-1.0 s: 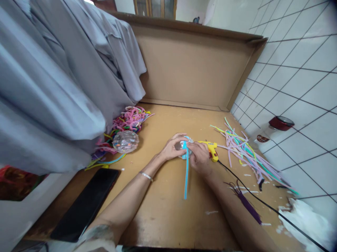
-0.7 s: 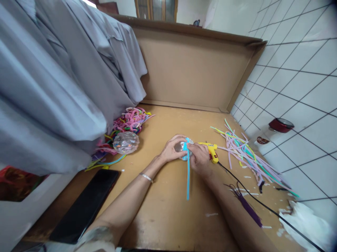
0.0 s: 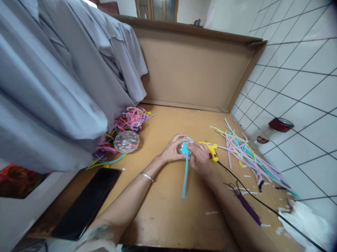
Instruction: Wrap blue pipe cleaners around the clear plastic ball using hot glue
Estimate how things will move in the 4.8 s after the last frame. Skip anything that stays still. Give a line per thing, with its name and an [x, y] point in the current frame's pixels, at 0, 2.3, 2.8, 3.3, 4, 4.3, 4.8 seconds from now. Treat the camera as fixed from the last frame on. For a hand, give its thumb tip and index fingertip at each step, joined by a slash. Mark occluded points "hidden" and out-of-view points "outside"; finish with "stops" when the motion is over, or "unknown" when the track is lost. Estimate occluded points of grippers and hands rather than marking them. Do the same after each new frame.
left hand: [189, 159]/[189, 141] [189, 163]/[190, 149] stops
right hand: [194, 154]/[185, 144] [194, 147]/[191, 141] [192, 149]/[188, 141] [196, 146]/[194, 139] [195, 146]/[192, 140] [194, 147]/[190, 142] [196, 148]/[191, 143]

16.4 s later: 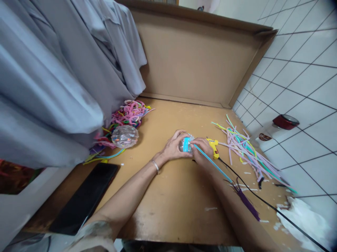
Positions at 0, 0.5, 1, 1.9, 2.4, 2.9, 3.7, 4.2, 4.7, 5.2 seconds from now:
blue pipe cleaner strand: [206, 157] [183, 164] [189, 174] [192, 174] [192, 174] [192, 174] [190, 172] [190, 172] [193, 173] [193, 173]
left hand: [192, 158]/[190, 137] [190, 158]/[189, 137] [190, 162]/[193, 147] stops
right hand: [191, 145]/[189, 145] [194, 144]/[191, 141] [203, 137]/[195, 134] [199, 140]/[200, 137] [204, 138]/[201, 139] [194, 141]/[186, 137] [199, 138]/[190, 134] [198, 139]/[187, 138] [196, 140]/[186, 140] [199, 139]/[191, 137]

